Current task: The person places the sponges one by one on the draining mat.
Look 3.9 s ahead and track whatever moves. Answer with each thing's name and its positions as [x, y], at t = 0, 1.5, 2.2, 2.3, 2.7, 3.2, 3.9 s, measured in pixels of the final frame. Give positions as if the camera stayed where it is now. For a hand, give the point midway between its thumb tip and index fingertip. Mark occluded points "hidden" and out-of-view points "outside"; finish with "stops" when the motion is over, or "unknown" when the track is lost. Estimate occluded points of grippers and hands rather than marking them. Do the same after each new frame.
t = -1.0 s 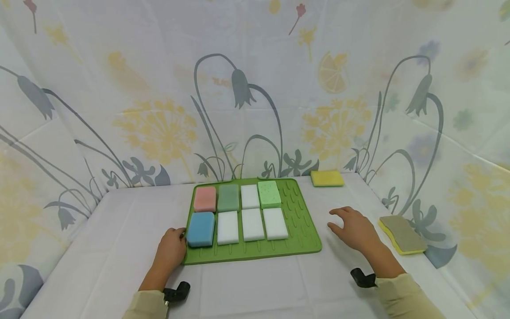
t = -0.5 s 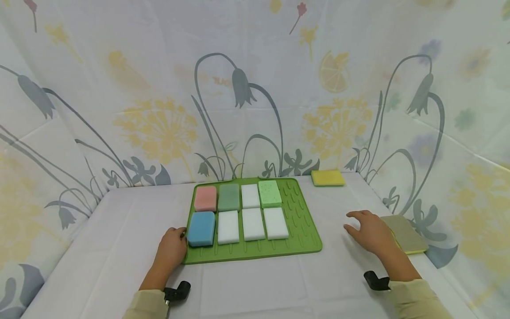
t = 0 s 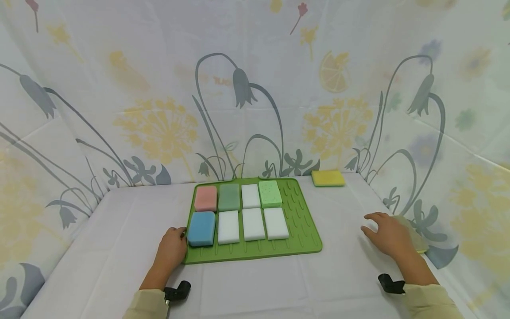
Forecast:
gray-topped yellow sponge: [406, 234] [404, 234] [401, 233] [398, 231] [383, 223] [365, 215] [341, 205]
right hand: [364, 223] [391, 230] [389, 227] [387, 226] [372, 219] [355, 210] [332, 199]

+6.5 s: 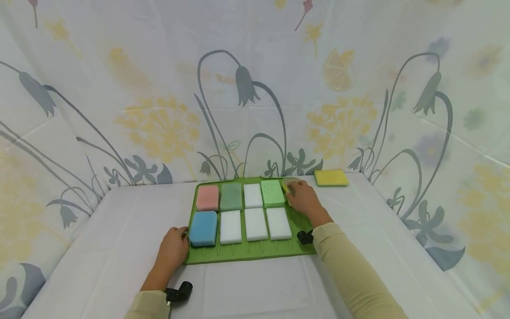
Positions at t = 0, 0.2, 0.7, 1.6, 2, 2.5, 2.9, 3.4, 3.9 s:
right hand: [289, 188] [288, 188] [288, 189] [289, 188] [295, 183] [304, 176] [307, 172] [310, 172] [314, 174]

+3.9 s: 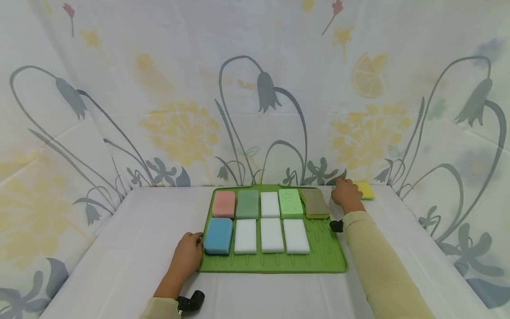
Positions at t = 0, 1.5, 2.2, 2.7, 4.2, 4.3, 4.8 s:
yellow sponge: [356, 190] [359, 193] [361, 200] [359, 203] [332, 225] [331, 227] [326, 233]
right hand: [336, 184] [345, 193] [348, 201] [348, 208] [326, 239] [326, 241] [323, 247]

